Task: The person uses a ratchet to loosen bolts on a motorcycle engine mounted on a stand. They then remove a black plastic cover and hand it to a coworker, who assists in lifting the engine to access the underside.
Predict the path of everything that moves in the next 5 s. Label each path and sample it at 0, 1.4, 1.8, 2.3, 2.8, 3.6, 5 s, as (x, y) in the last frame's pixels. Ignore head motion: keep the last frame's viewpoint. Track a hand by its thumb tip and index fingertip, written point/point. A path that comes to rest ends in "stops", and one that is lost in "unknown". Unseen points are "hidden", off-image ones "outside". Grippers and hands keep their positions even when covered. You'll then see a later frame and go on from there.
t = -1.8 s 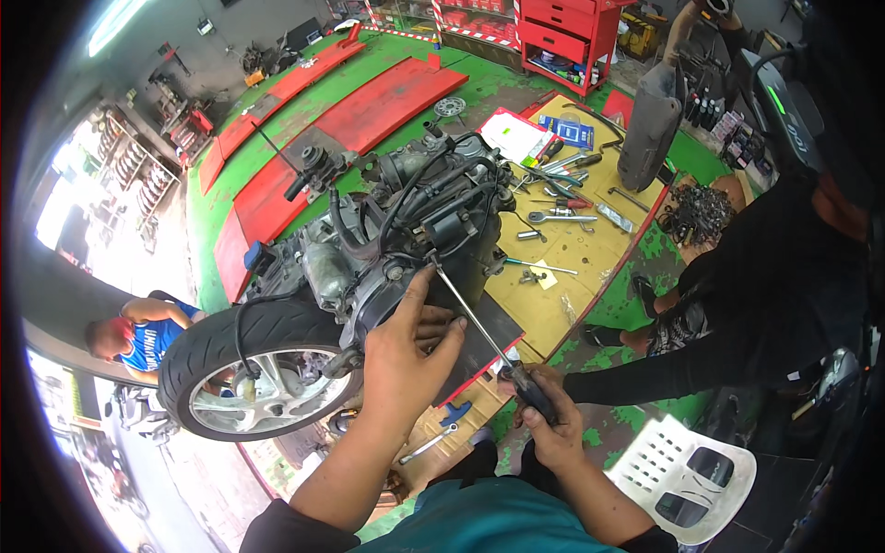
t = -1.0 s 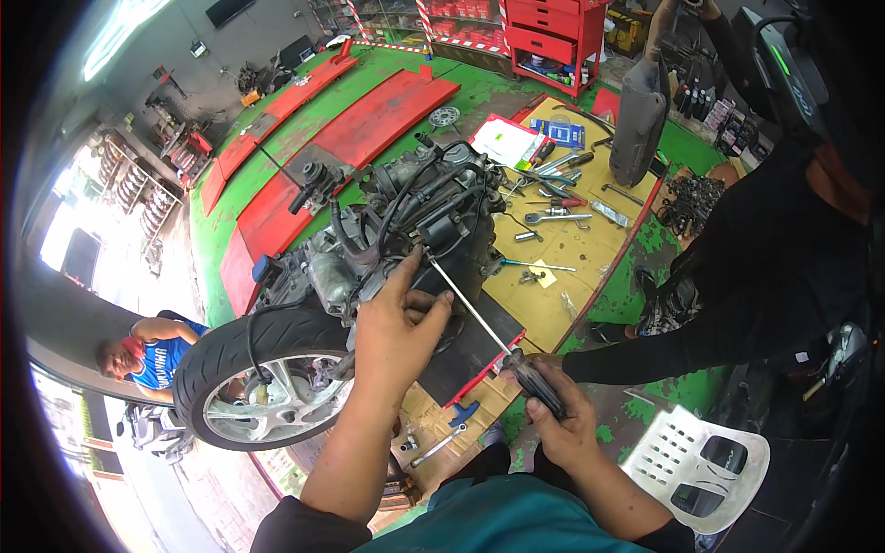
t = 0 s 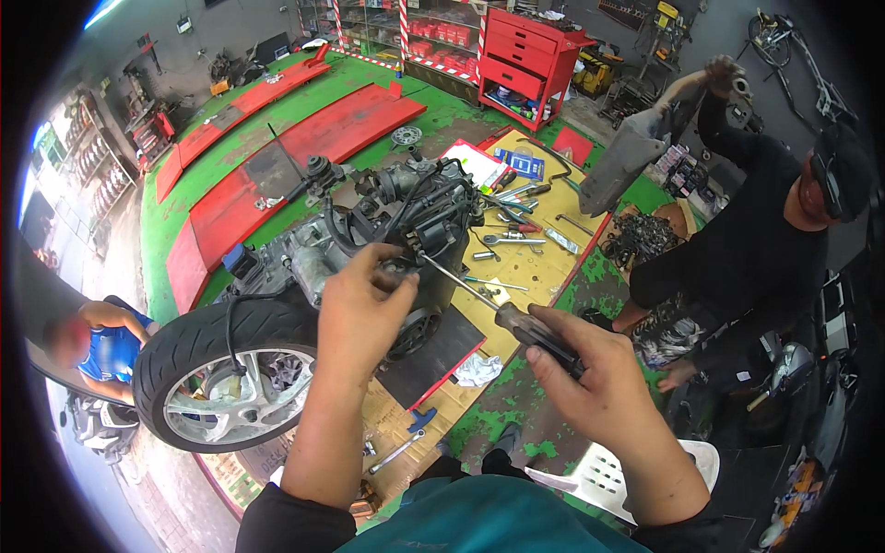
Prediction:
left hand: (409, 281)/(389, 252) (418, 259)/(402, 213) (436, 272)/(402, 205) (423, 256)/(400, 212) (423, 256)/(399, 203) (421, 252)/(394, 202) (420, 252)/(393, 207)
right hand: (536, 355)/(540, 311) (527, 360)/(532, 329) (525, 354)/(545, 338) (513, 346)/(526, 329) (520, 331)/(539, 321) (525, 331)/(545, 328) (524, 342)/(546, 315)

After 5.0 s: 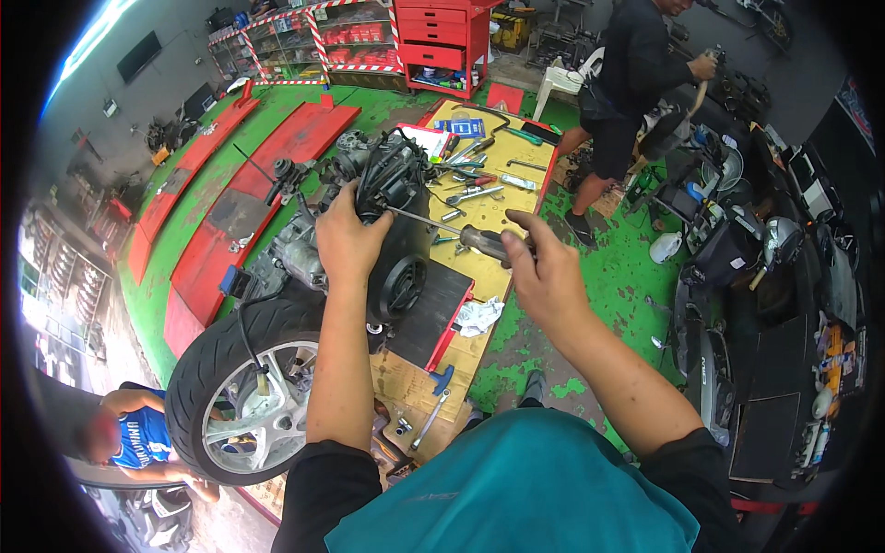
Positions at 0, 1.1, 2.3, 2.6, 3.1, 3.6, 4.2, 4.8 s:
long screwdriver with dark handle: (460, 234) (457, 239) (458, 239) (455, 238) (454, 239) (460, 245) (535, 293) hidden
left hand: (388, 215)/(355, 186) (387, 215)/(353, 186) (391, 215)/(361, 187) (389, 218)/(360, 190) (388, 219)/(359, 188) (387, 218)/(361, 189) (394, 205)/(356, 181) (377, 247)/(334, 226)
right hand: (497, 252)/(508, 225) (489, 271)/(505, 245) (490, 242)/(491, 244) (495, 268)/(486, 234) (489, 267)/(486, 236) (475, 259)/(480, 254) (541, 308)/(546, 305) (447, 205)/(448, 197)

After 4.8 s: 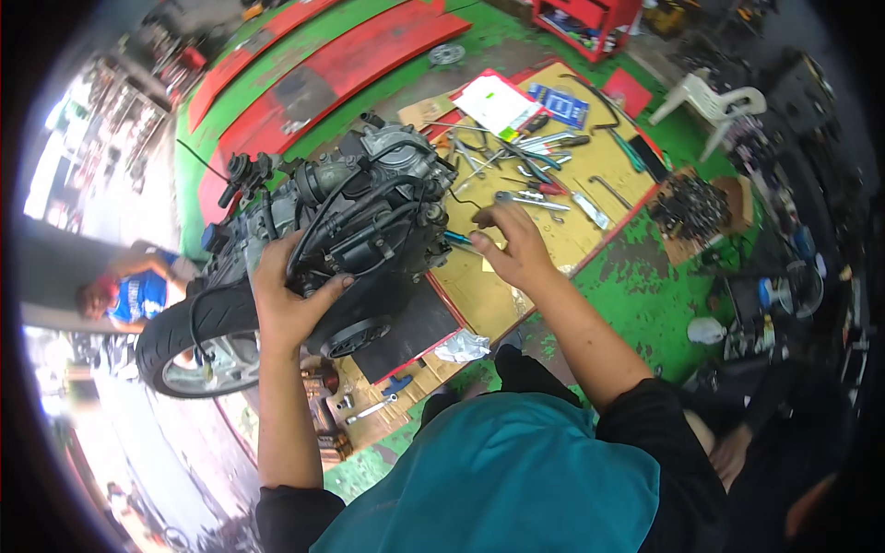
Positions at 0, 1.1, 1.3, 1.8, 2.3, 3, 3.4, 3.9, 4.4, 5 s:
left hand: (345, 281)/(303, 237) (358, 270)/(318, 225) (351, 262)/(308, 218) (335, 248)/(291, 210) (315, 241)/(293, 235) (315, 242)/(294, 247) (312, 244)/(294, 249) (313, 237)/(299, 238) (317, 235)/(299, 239) (463, 379)/(425, 374)
right hand: (468, 240)/(479, 224) (433, 214)/(456, 215) (436, 214)/(460, 210) (455, 210)/(435, 118) (441, 229)/(392, 138) (443, 228)/(379, 142) (442, 226)/(377, 147) (440, 223)/(378, 146) (440, 226)/(375, 146) (438, 214)/(377, 137)

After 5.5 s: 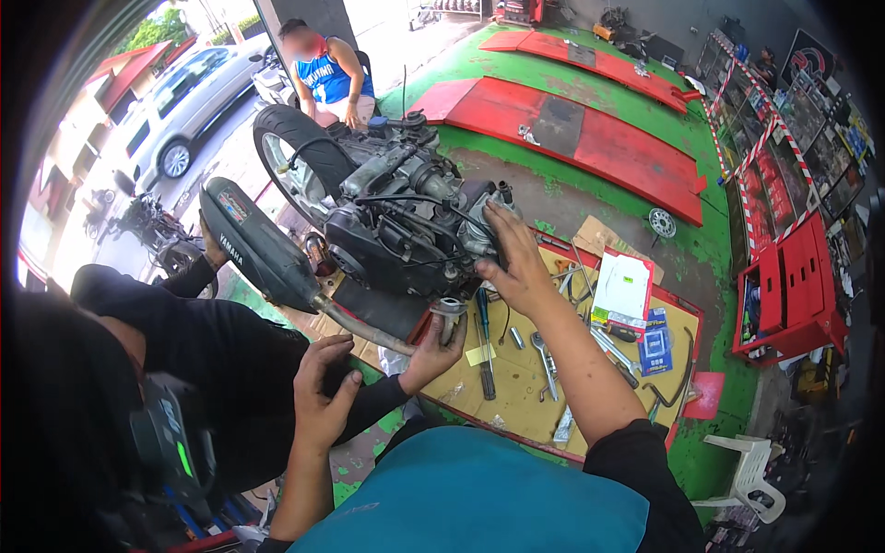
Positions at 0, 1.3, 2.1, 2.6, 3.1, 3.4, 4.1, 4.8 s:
L-shaped metal wrench: hidden (594, 429) (466, 172) (464, 166) (462, 176) (464, 173) (458, 155) (473, 115)
left hand: (356, 375)/(348, 348) (381, 202)/(369, 181) (431, 190)/(434, 167) (448, 185)/(444, 169) (443, 186)/(447, 170) (445, 183)/(448, 169) (447, 168)/(440, 157) (447, 165)/(439, 155)
right hand: (475, 266)/(489, 210) (589, 423)/(601, 421) (489, 178)/(476, 161) (486, 173)/(467, 162) (474, 183)/(486, 184) (475, 178)/(485, 176) (466, 159)/(465, 152) (482, 114)/(483, 113)

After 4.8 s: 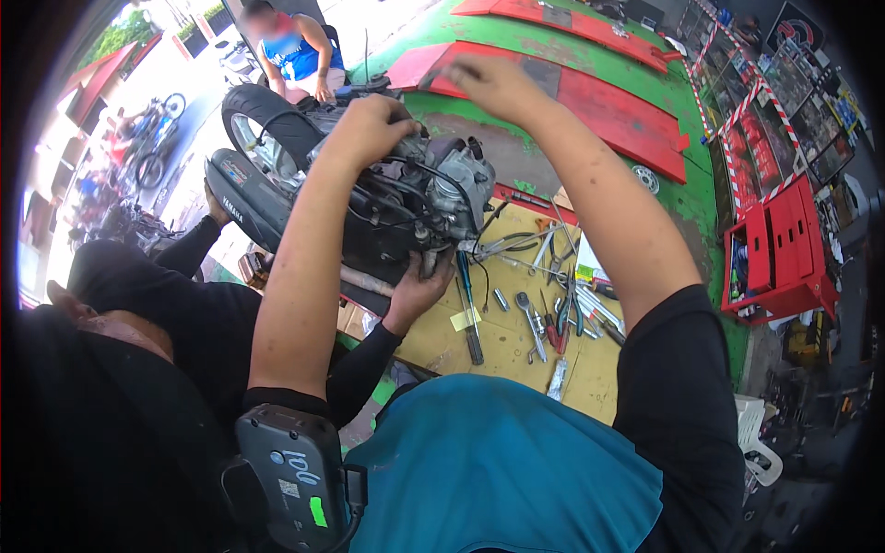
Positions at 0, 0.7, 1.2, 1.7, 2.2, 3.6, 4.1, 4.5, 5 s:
L-shaped metal wrench: (437, 73) (586, 372) (584, 385) (585, 388) (585, 388) hidden hidden hidden hidden
black exhaust muffler with curved pipe: (260, 210) (260, 210) (260, 210) (260, 210) (260, 210) (299, 271) (300, 272) (298, 274) (299, 280)
left hand: (414, 127)/(406, 118) (357, 109)/(350, 108) (356, 114)/(340, 107) (330, 127)/(312, 122) (359, 260)/(329, 251) (447, 247)/(451, 231) (449, 251)/(452, 239) (445, 251)/(445, 235) (442, 250)/(440, 239)
right hand: (447, 73)/(449, 72) (585, 380)/(593, 372) (579, 399)/(590, 392) (548, 468)/(559, 462) (556, 429)/(568, 417) (494, 123)/(476, 85) (475, 115)/(460, 111) (468, 97)/(462, 89) (459, 115)/(457, 86)

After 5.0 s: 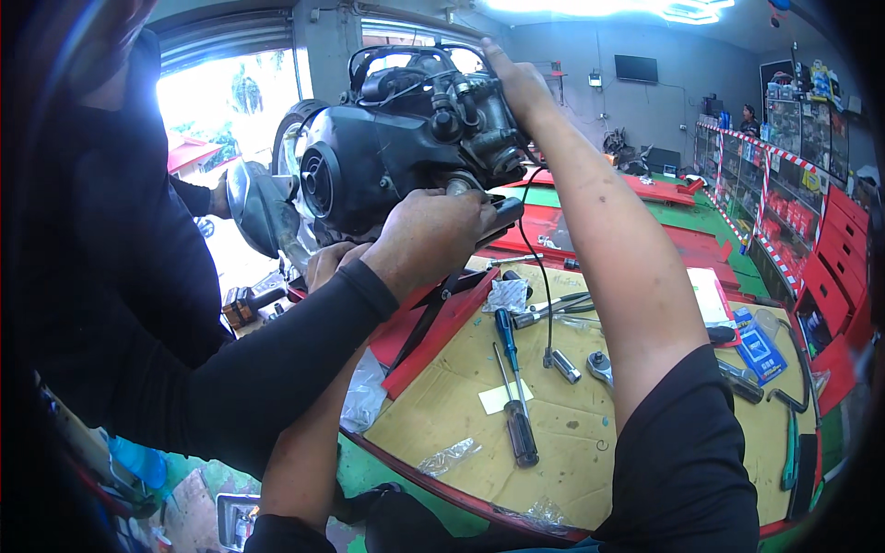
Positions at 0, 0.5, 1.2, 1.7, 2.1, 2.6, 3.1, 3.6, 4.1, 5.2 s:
black exhaust muffler with curved pipe: (268, 214) (277, 198) (271, 194) (243, 186) (258, 194) (276, 204) stops
left hand: (472, 234)/(471, 221) (469, 232)/(470, 219) (495, 240)/(493, 201) (399, 277)/(377, 257) (393, 274)/(344, 256) (537, 429)/(535, 402) (521, 471)/(518, 427) (519, 465)/(513, 420) (508, 462)/(503, 420) (438, 417)/(428, 386)
right hand: (487, 48)/(488, 58) (481, 41)/(486, 78) (489, 40)/(490, 68) (495, 43)/(490, 78) (495, 54)/(501, 72) (507, 44)/(502, 67) (504, 50)/(487, 66) (508, 58)/(511, 74) (501, 56)/(497, 86) (496, 82)/(501, 54)

